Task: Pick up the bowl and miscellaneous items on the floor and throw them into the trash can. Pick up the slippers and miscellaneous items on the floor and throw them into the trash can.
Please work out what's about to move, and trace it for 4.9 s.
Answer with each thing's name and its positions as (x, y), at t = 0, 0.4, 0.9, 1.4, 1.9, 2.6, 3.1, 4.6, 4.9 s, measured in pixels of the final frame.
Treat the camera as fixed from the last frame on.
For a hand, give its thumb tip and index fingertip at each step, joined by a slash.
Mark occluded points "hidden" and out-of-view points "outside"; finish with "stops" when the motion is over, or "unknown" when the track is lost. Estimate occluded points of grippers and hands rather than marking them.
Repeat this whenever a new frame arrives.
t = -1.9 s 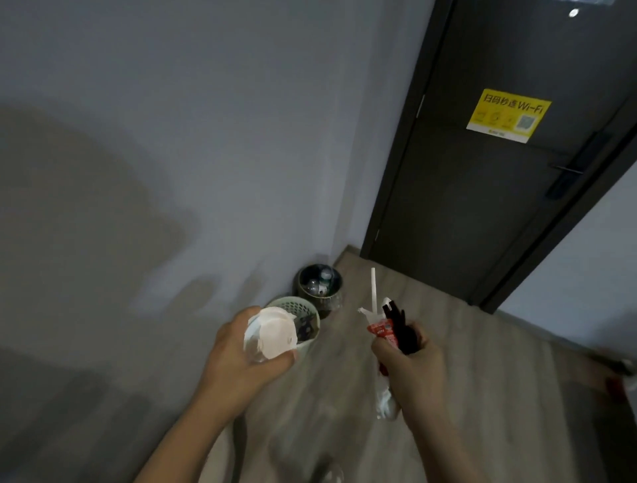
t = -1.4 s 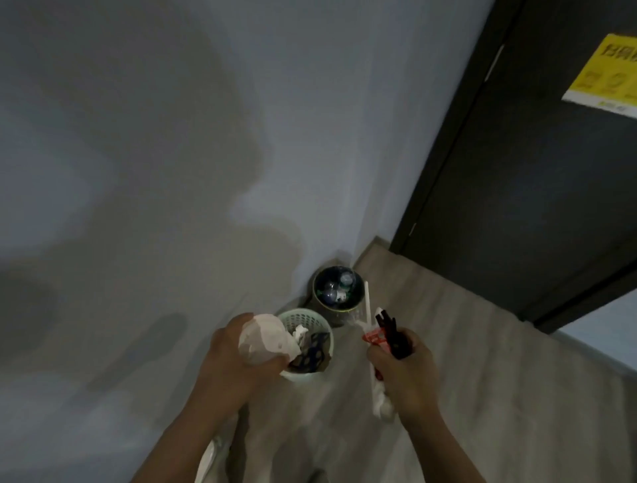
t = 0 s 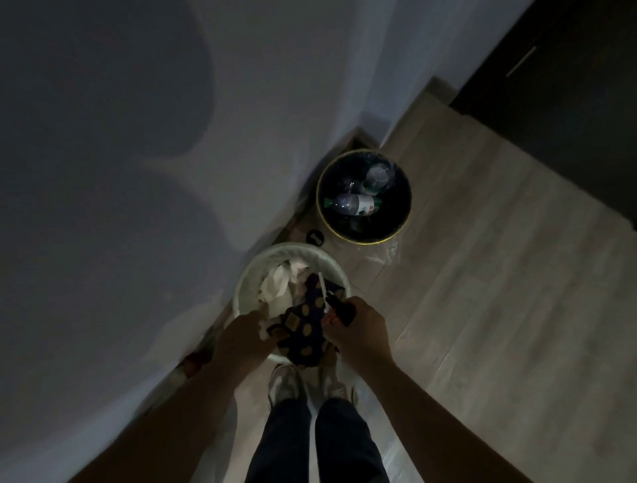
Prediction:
small white plastic bowl: (265, 327) (247, 339) hidden hidden hidden hidden hidden hidden hidden
bunch of litter with straw, red wrapper and dark toy: (334, 307) (294, 298) (277, 299) (277, 299) hidden hidden hidden hidden hidden
left hand: (277, 334)/(265, 319) (257, 341)/(251, 332) (260, 383)/(250, 354) unknown
right hand: (327, 325)/(335, 314) (283, 321)/(301, 289) (320, 356)/(321, 324) outside unknown

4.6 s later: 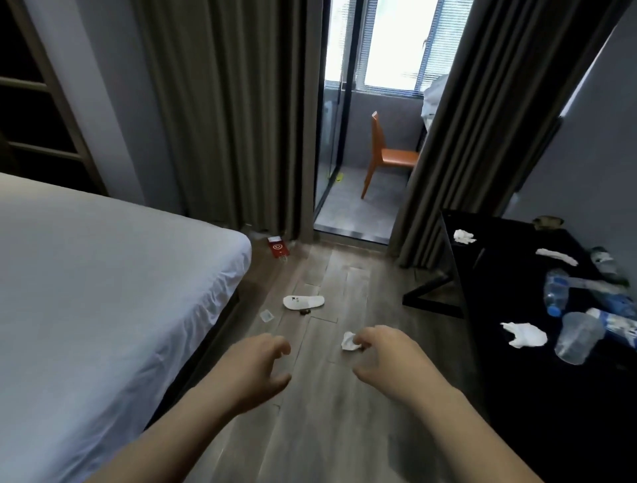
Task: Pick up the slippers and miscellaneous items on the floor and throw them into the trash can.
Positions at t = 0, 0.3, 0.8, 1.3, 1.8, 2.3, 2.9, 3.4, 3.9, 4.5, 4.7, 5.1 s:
red paper bag: (278, 247) (278, 247) (278, 247) (278, 247) (278, 247) (278, 247) (278, 247) (278, 247) (278, 249) (280, 268) (279, 276) (278, 282)
left hand: (299, 369)/(298, 347) (269, 283)/(270, 271) (272, 234)/(270, 231) (279, 204)/(279, 203) (275, 206)/(275, 206) (283, 255)/(282, 254) (281, 270)/(281, 267) (286, 269)/(286, 261) (285, 271)/(285, 266) (281, 289)/(280, 288) (279, 294)/(277, 293) (282, 296)/(279, 295)
right hand: (355, 359)/(349, 334) (311, 282)/(312, 271) (307, 232)/(309, 226) (305, 202)/(307, 200) (297, 207)/(299, 207) (300, 255)/(300, 254) (297, 276)/(297, 273) (297, 280)/(298, 277) (299, 281)/(299, 279) (299, 285)/(300, 281) (299, 289)/(300, 286) (300, 293)/(301, 289)

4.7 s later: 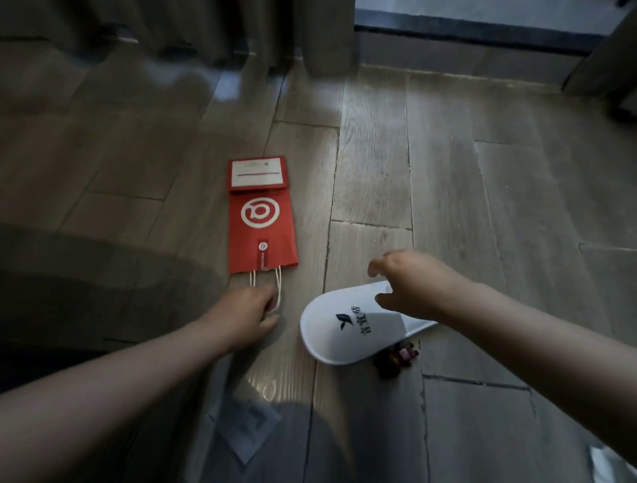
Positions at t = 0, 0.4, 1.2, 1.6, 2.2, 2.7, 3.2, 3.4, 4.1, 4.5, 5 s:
red paper bag: (261, 214) (264, 241) (262, 227) stops
white disposable slipper: (365, 321) (365, 321) (387, 309) (378, 273) (303, 246) (294, 247) stops
crumpled white tissue: (612, 466) (612, 466) (612, 466) (612, 466) (612, 466) (612, 466) (612, 466) (612, 466) (616, 476) (468, 369) (415, 329)
black sachet with orange tip: outside outside outside outside outside outside outside outside (593, 415) (451, 324) (393, 293)
left hand: (281, 311)/(269, 306) (298, 328)/(283, 319) (359, 368)/(370, 287) (363, 339)/(350, 263) (312, 302)/(281, 234) (421, 416)/(417, 364) (531, 440)/(533, 399) (534, 425)/(534, 394) (490, 393)/(493, 365) (372, 370)/(381, 343) (312, 331)/(314, 319)
right hand: (372, 290)/(367, 266) (376, 302)/(370, 278) (433, 339)/(427, 320) (422, 338)/(417, 311) (402, 368)/(400, 354) (473, 401)/(468, 375) outside outside (592, 451)/(620, 452) (453, 363)/(470, 350) (391, 322)/(415, 283)

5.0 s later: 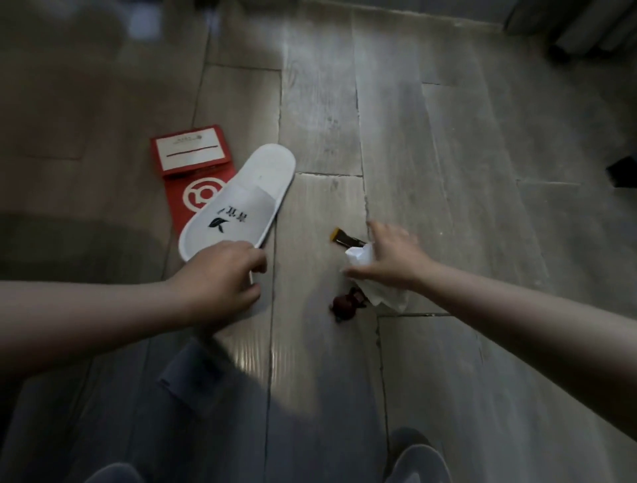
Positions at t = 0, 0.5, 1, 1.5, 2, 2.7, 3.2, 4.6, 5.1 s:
crumpled white tissue: (369, 271) (378, 276) (378, 276) (378, 276) (378, 276) (379, 275) (352, 274) (384, 280) (376, 254)
black sachet with orange tip: (346, 239) (348, 240) (348, 240) (348, 240) (348, 240) (348, 240) (348, 240) (367, 263) (357, 235)
flat translucent white packet: (196, 376) (196, 376) (235, 359) (311, 341) (309, 355) (387, 315) (376, 330) (368, 326) (354, 305)
small dark brown figurine: (347, 305) (347, 305) (347, 305) (347, 305) (347, 305) (347, 305) (347, 305) (363, 287) (350, 262)
left hand: (262, 281)/(265, 269) (193, 296)/(188, 286) (187, 306)/(182, 299) (238, 322)/(234, 317) (247, 318)/(238, 315) (264, 306)/(261, 305) (260, 302)/(257, 302) (256, 285)/(251, 285) (247, 239)/(219, 183)
right hand: (345, 267)/(368, 227) (249, 390)/(237, 363) (275, 401)/(247, 367) (323, 367)/(307, 330) (318, 359)/(309, 340) (377, 304)/(390, 243) (336, 312)/(347, 236) (358, 281)/(377, 282) (350, 254)/(363, 260)

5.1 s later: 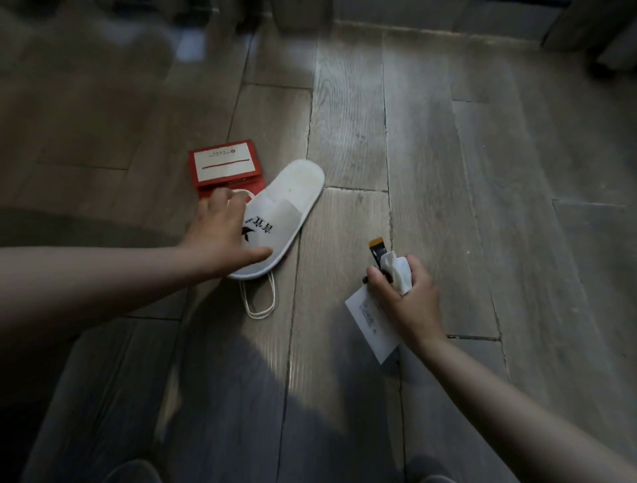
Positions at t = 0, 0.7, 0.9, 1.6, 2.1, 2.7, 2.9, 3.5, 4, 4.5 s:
red paper bag: (228, 182) (230, 187) (230, 188) (267, 187) (304, 152) outside hidden hidden hidden hidden
white disposable slipper: (276, 219) (270, 221) (269, 224) (296, 232) (322, 202) outside hidden hidden hidden hidden
crumpled white tissue: (397, 272) (397, 267) (402, 268) (435, 252) (442, 201) hidden hidden hidden hidden hidden
black sachet with orange tip: (378, 251) (381, 247) (385, 247) (414, 226) (419, 178) hidden hidden hidden hidden hidden
flat translucent white packet: (373, 322) (373, 315) (376, 315) (400, 307) (410, 258) hidden hidden hidden hidden hidden
left hand: (271, 251)/(247, 196) (266, 239)/(222, 204) (261, 242)/(211, 206) (282, 245)/(247, 205) (311, 207)/(284, 170) outside unknown
right hand: (371, 270)/(384, 276) (373, 265)/(383, 270) (376, 264)/(386, 269) (403, 247)/(411, 254) (413, 199)/(420, 217) unknown

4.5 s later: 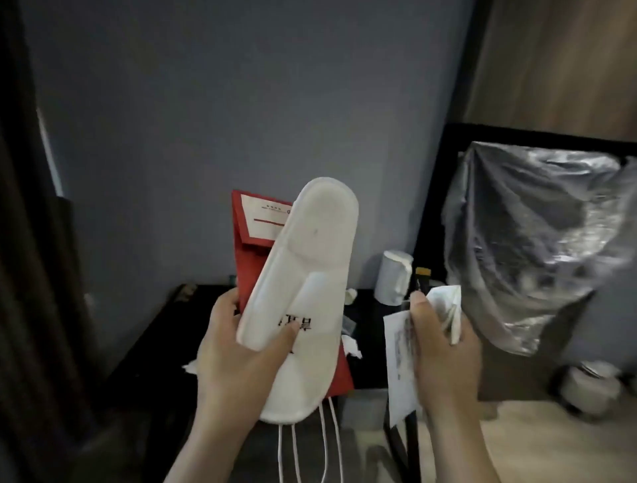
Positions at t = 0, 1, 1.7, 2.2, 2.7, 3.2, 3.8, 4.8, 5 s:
red paper bag: (258, 244) outside outside outside outside outside outside outside outside
white disposable slipper: (303, 299) outside outside outside outside outside outside outside outside
crumpled white tissue: (447, 308) outside outside outside outside outside outside outside outside
black sachet with orange tip: (423, 280) outside outside outside outside outside outside outside outside
flat translucent white packet: (400, 365) outside outside outside outside outside outside outside outside
left hand: (299, 326)/(264, 292) outside outside outside outside outside outside outside outside
right hand: (409, 291)/(423, 327) outside outside outside outside outside outside outside outside

